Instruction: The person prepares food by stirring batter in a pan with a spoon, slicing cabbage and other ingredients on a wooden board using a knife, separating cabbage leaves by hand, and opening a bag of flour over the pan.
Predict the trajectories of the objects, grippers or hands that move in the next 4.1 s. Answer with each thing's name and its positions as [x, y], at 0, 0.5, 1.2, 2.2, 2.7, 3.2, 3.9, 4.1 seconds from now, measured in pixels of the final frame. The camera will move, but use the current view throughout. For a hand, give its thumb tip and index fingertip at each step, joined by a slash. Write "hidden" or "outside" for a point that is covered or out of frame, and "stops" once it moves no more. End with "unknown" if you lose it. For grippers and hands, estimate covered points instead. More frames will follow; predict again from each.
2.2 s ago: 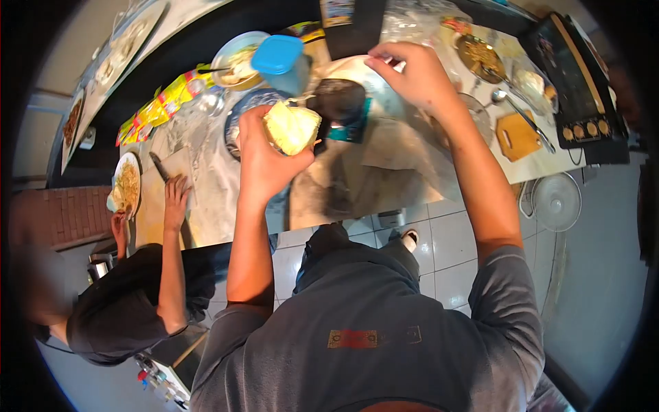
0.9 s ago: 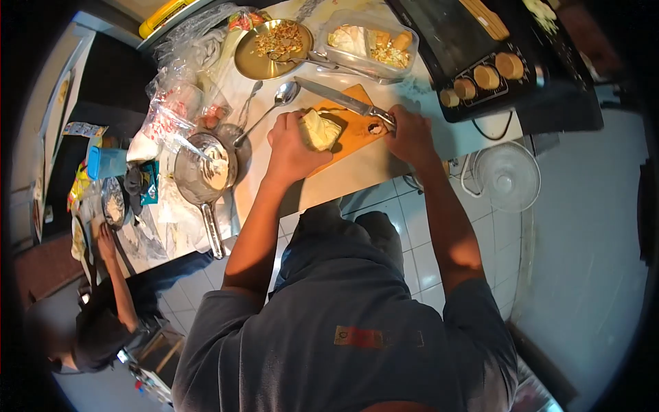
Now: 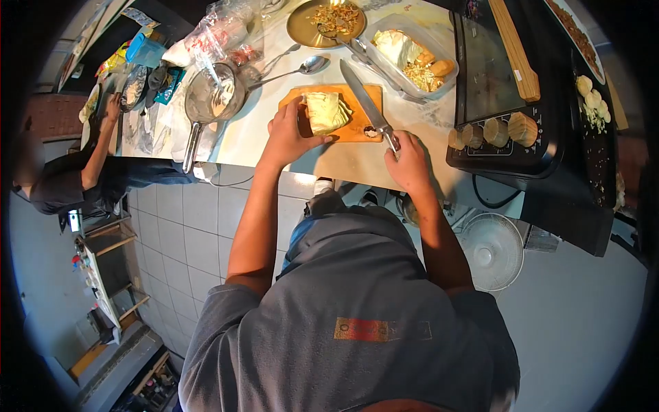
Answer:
long kitchen knife: [371, 108] [361, 99] [339, 81] [339, 81] [339, 81] [370, 106] [329, 115] [325, 111]
left hand: [329, 138]/[303, 96] [321, 136]/[305, 100] [318, 131]/[313, 112] [331, 133]/[309, 101] [342, 125]/[302, 97] [323, 125]/[301, 98] stops
right hand: [390, 148]/[395, 136] [378, 129]/[389, 116] [323, 105]/[342, 93] [336, 99]/[344, 90] [359, 101]/[370, 88] [397, 142]/[405, 135] [360, 150]/[370, 148] [358, 146]/[368, 147]

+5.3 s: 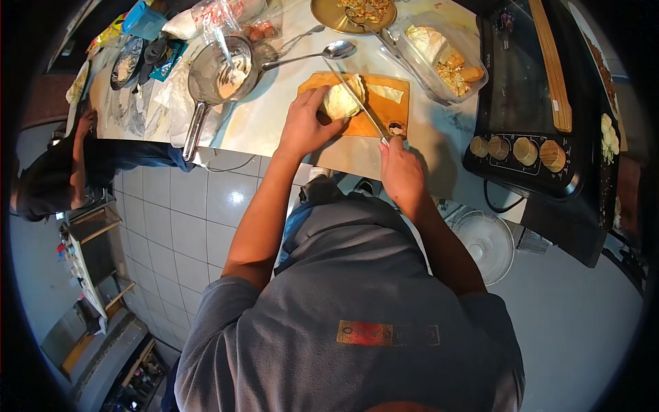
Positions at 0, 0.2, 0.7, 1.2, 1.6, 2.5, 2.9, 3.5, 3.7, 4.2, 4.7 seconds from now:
long kitchen knife: [364, 107] [363, 107] [360, 105] [357, 103] [358, 106] [366, 109] [402, 100] [407, 90] [407, 87] stops
cabbage leaf pieces: [387, 94] [387, 94] [387, 94] [387, 94] [387, 94] [387, 94] [387, 94] [387, 94] [387, 94] [385, 92] [367, 89]
left hand: [343, 118]/[330, 86] [343, 118]/[330, 86] [343, 117]/[332, 85] [340, 116]/[331, 86] [340, 116]/[332, 86] [345, 122]/[329, 81] [344, 122]/[328, 79] [346, 116]/[333, 77] [339, 93]/[337, 74] [343, 79]/[346, 78] [334, 97]/[339, 75]
right hand: [380, 144]/[392, 149] [379, 145]/[391, 150] [376, 146]/[390, 148] [374, 146]/[389, 146] [374, 147]/[388, 147] [379, 148]/[391, 151] [411, 136]/[420, 141] [425, 122]/[432, 120] [421, 117]/[432, 114] [390, 96]/[393, 88] [356, 87]/[373, 79]

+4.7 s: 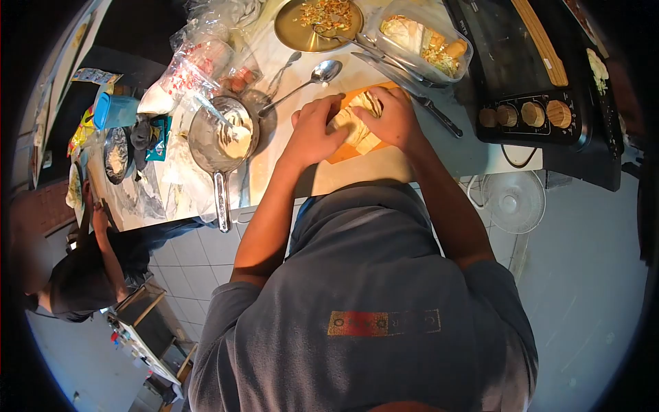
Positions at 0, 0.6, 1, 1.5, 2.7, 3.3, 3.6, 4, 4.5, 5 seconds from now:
cabbage wedge: [351, 126] [351, 126] [358, 130] [358, 128] [357, 130] [356, 130] [354, 125] [350, 120] [436, 50] [433, 53]
cabbage leaf pieces: [369, 102] [367, 102] [395, 102] [415, 112] [425, 120] [426, 125] [426, 125] [431, 123] [455, 147] [461, 151]
left hand: [344, 123]/[339, 99] [356, 149]/[351, 104] [369, 153]/[365, 104] [367, 146]/[363, 107] [371, 147]/[367, 105] [368, 141]/[364, 104] [366, 138]/[368, 104] [367, 139]/[380, 119] [447, 63]/[463, 35] [438, 52]/[437, 30]
right hand: [359, 105]/[371, 90] [365, 104]/[371, 83] [393, 101]/[398, 87] [418, 110]/[419, 94] [427, 116]/[426, 102] [428, 120]/[427, 106] [429, 121]/[428, 107] [437, 118]/[435, 103] [461, 143]/[467, 125] [469, 151]/[475, 133]

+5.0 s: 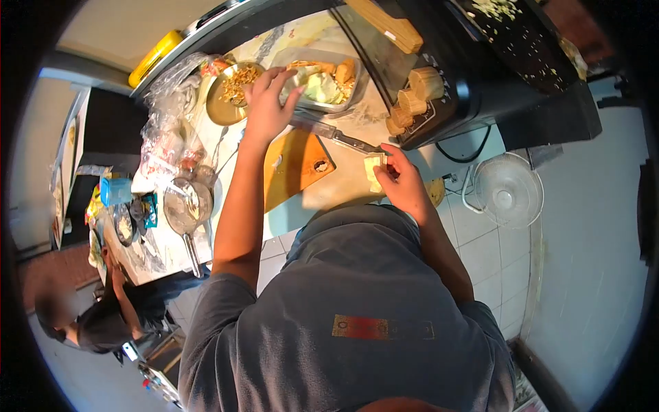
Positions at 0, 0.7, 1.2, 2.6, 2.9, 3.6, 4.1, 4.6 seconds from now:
cabbage leaf pieces: [375, 170] [296, 177] [217, 231] [148, 267] [123, 250] [105, 190] hidden hidden
left hand: [303, 90]/[294, 71] [236, 203]/[234, 200] [207, 256]/[205, 237] [144, 278]/[141, 268] [119, 258]/[117, 251] [94, 191]/[97, 195] [97, 226]/[98, 221] [195, 220]/[197, 216]
right hand: [376, 168]/[382, 146] [292, 179]/[285, 160] [215, 243]/[210, 225] [146, 284]/[141, 263] [143, 268]/[140, 252] [139, 246]/[138, 233] [167, 264]/[163, 250] [285, 272]/[286, 257]

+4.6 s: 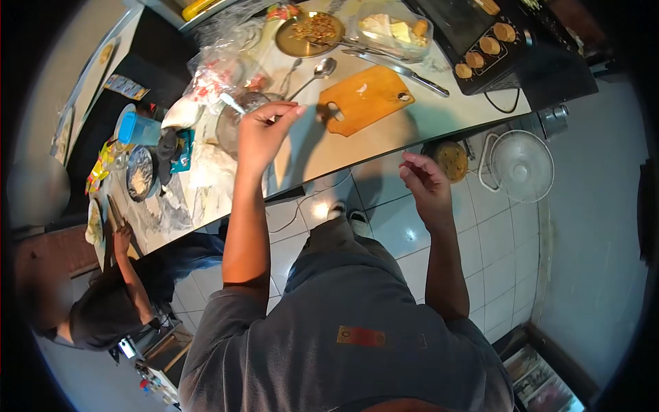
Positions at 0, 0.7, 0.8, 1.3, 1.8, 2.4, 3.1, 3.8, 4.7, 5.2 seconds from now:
long kitchen knife: [398, 69] [398, 69] [398, 69] [392, 67] [398, 69] [374, 64] [394, 74] [397, 88] [386, 93] [383, 91]
left hand: [298, 107]/[297, 107] [363, 85]/[358, 81] [363, 85]/[359, 80] [365, 89]/[361, 87] [349, 91]/[345, 88] [329, 78]/[323, 75] [350, 92]/[345, 92] [370, 98]/[364, 96] stops
right hand: [403, 170]/[403, 154] [416, 82]/[416, 76] [414, 81]/[414, 73] [420, 84]/[420, 74] [430, 90]/[431, 83] [409, 85]/[411, 86] [425, 94]/[427, 96] [422, 105]/[424, 113] [409, 115]/[416, 121] [409, 115]/[417, 120]

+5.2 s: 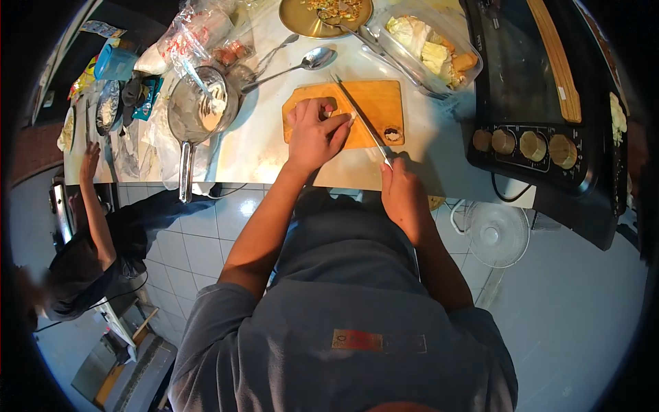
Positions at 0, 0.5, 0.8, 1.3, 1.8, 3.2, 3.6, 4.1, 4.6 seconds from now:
long kitchen knife: [367, 124] [375, 121] [380, 119] [402, 122] [442, 154] [337, 85] stops
small cabbage scrap: [352, 115] [340, 104] [328, 106] [331, 82] hidden hidden hidden hidden hidden
left hand: [348, 124]/[348, 116] [337, 117]/[335, 111] [329, 120]/[327, 111] [329, 91]/[326, 83] [387, 29]/[381, 19] [186, 150]/[170, 143] [150, 152]/[152, 154] [163, 136]/[162, 141] [142, 155]/[145, 158]
right hand: [383, 164]/[392, 171] [391, 163]/[398, 167] [396, 160]/[403, 167] [410, 163]/[416, 169] [436, 176]/[438, 181] [339, 117]/[351, 102] [284, 115]/[284, 100] [263, 68]/[267, 53] [221, 26]/[232, 22]

